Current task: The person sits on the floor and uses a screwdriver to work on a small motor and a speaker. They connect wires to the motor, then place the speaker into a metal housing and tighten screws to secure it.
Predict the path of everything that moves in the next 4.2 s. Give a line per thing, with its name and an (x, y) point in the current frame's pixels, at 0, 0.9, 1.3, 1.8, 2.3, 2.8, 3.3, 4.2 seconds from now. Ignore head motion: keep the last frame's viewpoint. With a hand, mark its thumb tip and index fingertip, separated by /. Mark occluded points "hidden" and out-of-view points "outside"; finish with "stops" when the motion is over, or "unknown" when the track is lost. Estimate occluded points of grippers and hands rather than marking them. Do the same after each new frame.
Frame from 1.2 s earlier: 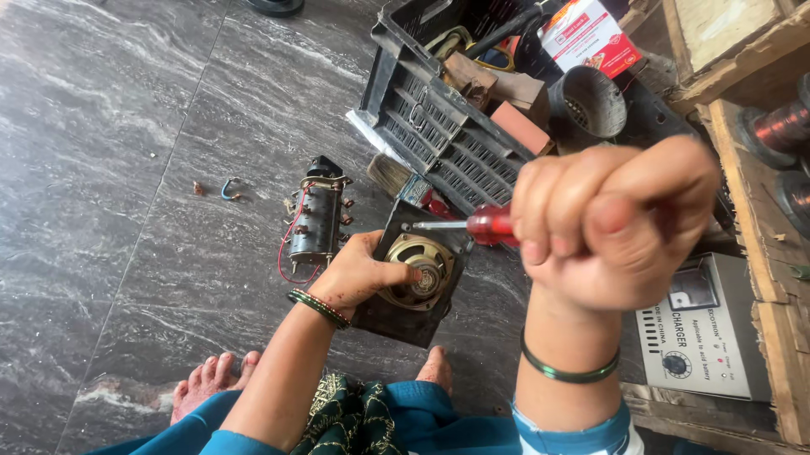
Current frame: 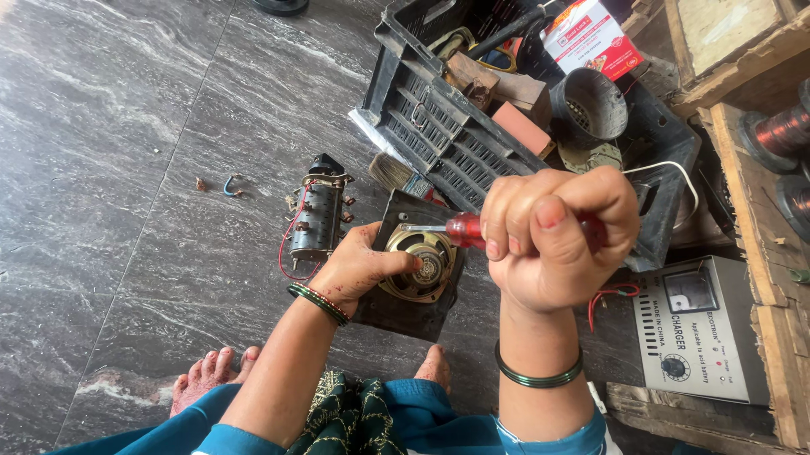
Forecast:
red-handled screwdriver: (487, 231) (476, 219) (454, 213) (453, 217) (472, 210) (496, 220) (455, 215) (476, 225)
small speaker on black mounting plate: (415, 267) (417, 265) (411, 259) (405, 252) (419, 260) (427, 266) (421, 259) (428, 267)
left hand: (417, 264)/(419, 239) (422, 261)/(422, 237) (417, 257)/(415, 233) (412, 251)/(405, 228) (425, 265)/(421, 234) (435, 274)/(436, 243) (427, 261)/(414, 235) (434, 277)/(433, 242)
right hand: (558, 201)/(555, 229) (641, 195)/(553, 198) (567, 204)/(508, 216) (577, 213)/(516, 216) (550, 214)/(524, 175) (644, 228)/(581, 211) (557, 157)/(537, 156) (617, 308)/(574, 274)

